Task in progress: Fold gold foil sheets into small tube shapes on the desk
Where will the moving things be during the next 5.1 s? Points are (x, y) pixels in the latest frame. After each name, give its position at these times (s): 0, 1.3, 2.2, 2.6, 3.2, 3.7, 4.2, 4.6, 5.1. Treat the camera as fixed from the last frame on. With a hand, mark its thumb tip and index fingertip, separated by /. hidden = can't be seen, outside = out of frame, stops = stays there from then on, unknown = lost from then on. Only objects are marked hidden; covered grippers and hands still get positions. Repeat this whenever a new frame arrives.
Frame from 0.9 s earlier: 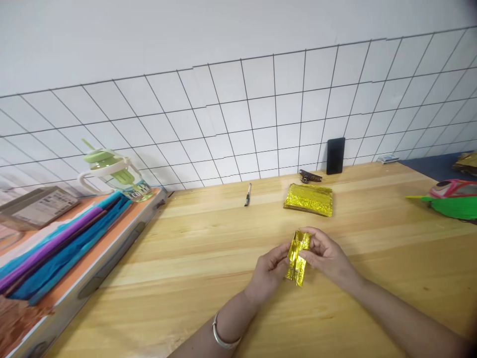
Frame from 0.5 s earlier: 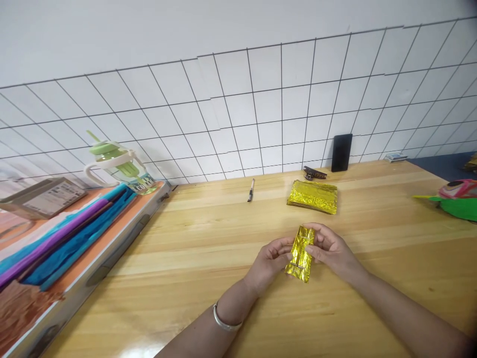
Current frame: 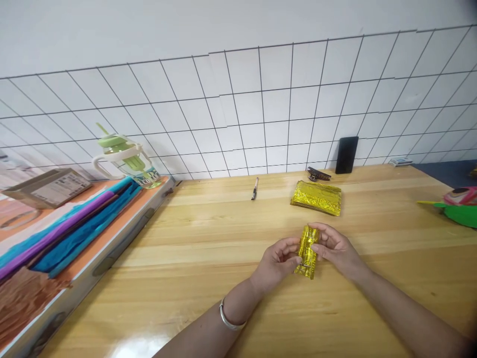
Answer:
folded gold foil sheet: (307, 252) (307, 252) (307, 253) (307, 253) (308, 256) (309, 256) (309, 258) (305, 266) (309, 277)
left hand: (305, 262)/(303, 243) (305, 262)/(308, 245) (304, 258)/(306, 243) (306, 260)/(308, 247) (305, 263)/(308, 251) (305, 260)/(309, 252) (307, 262)/(309, 254) (306, 258)/(307, 258) (306, 260)/(307, 249)
right hand: (314, 246)/(310, 227) (313, 249)/(311, 231) (312, 249)/(310, 230) (311, 249)/(310, 231) (316, 241)/(312, 235) (315, 240)/(313, 238) (315, 241)/(312, 238) (311, 247)/(311, 246) (310, 257)/(309, 259)

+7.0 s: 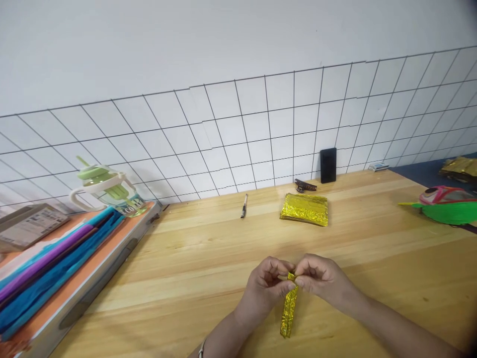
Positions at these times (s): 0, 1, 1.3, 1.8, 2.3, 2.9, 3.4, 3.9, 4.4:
folded gold foil sheet: (289, 305) (290, 302) (291, 296) (294, 275) (294, 271) (289, 273) (291, 278) (286, 303) (290, 308)
left hand: (295, 286)/(287, 277) (297, 286)/(291, 284) (295, 285)/(291, 287) (291, 285)/(295, 290) (292, 288)/(301, 287) (288, 285)/(293, 281) (286, 279)/(290, 268) (291, 280)/(289, 273) (293, 289)/(290, 274)

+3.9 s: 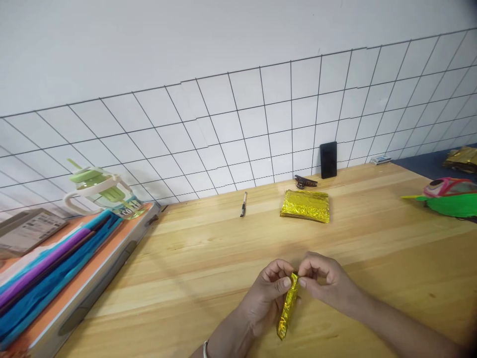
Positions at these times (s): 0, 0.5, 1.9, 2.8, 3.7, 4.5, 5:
folded gold foil sheet: (288, 305) (292, 311) (300, 297) (298, 299) (299, 280) (287, 256) (280, 262)
left hand: (292, 282)/(290, 274) (295, 291)/(291, 275) (292, 280)/(283, 267) (298, 285)/(294, 264) (299, 295)/(295, 261) (282, 268)/(266, 246) (279, 266)/(273, 252)
right hand: (302, 281)/(305, 284) (302, 284)/(307, 285) (297, 276)/(303, 274) (298, 279)/(301, 272) (297, 282)/(297, 274) (305, 258)/(304, 255) (298, 269)/(297, 268)

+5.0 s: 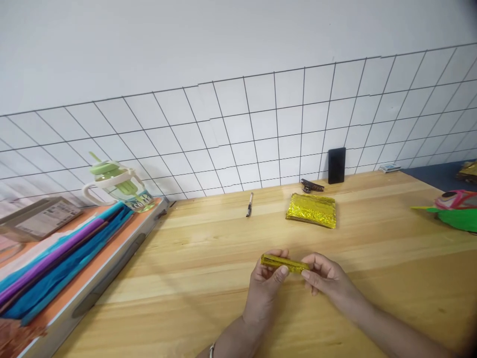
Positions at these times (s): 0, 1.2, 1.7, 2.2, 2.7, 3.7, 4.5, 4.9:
folded gold foil sheet: (285, 264) (301, 286) (302, 285) (306, 289) (307, 292) (312, 296) (315, 301) (317, 304)
left hand: (285, 268)/(279, 254) (305, 290)/(288, 255) (308, 293)/(294, 258) (299, 284)/(292, 271) (299, 281)/(296, 278) (299, 284)/(300, 279) (301, 283)/(303, 281) (301, 280)/(303, 283)
right hand: (304, 272)/(303, 272) (305, 283)/(301, 283) (305, 284)/(303, 282) (304, 280)/(305, 284) (310, 281)/(307, 287) (311, 277)/(309, 285) (307, 276)/(312, 287) (307, 276)/(309, 286)

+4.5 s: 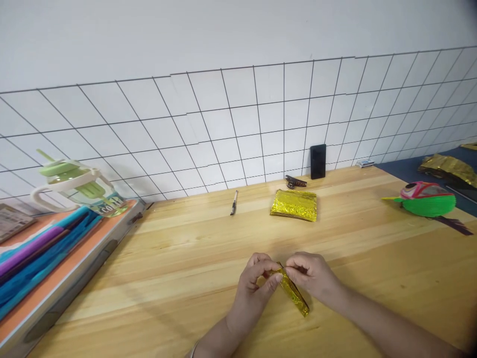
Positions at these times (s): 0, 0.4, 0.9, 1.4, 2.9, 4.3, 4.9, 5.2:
folded gold foil sheet: (294, 291) (296, 294) (294, 292) (295, 295) (282, 271) (279, 267) (286, 277) (286, 279)
left hand: (281, 276)/(283, 273) (281, 273)/(283, 276) (278, 270)/(281, 274) (276, 271)/(278, 273) (279, 272)/(272, 265) (279, 275)/(278, 258) (282, 281)/(277, 268) (282, 284)/(276, 274)
right hand: (288, 269)/(292, 279) (287, 269)/(290, 278) (290, 269)/(291, 277) (290, 270)/(290, 278) (289, 272)/(291, 280) (291, 272)/(286, 278) (288, 279)/(282, 273) (289, 281)/(280, 278)

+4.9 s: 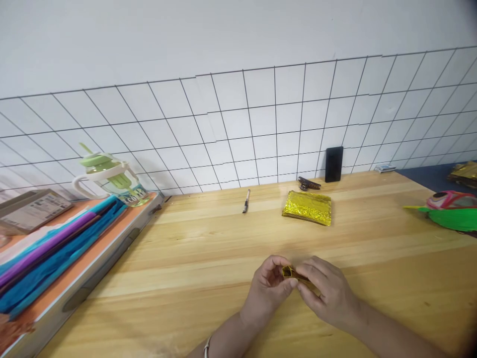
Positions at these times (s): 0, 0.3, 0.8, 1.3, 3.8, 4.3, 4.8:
folded gold foil sheet: (301, 279) (301, 281) (300, 283) (299, 280) (286, 277) (292, 275) (292, 261)
left hand: (299, 283)/(292, 269) (297, 285)/(291, 275) (296, 286)/(292, 279) (293, 281)/(289, 281) unknown
right hand: (303, 281)/(296, 275) (304, 284)/(295, 280) (301, 284)/(296, 282) (299, 282)/(293, 278) (296, 280)/(297, 275) (302, 279)/(298, 268) (303, 263)/(298, 260)

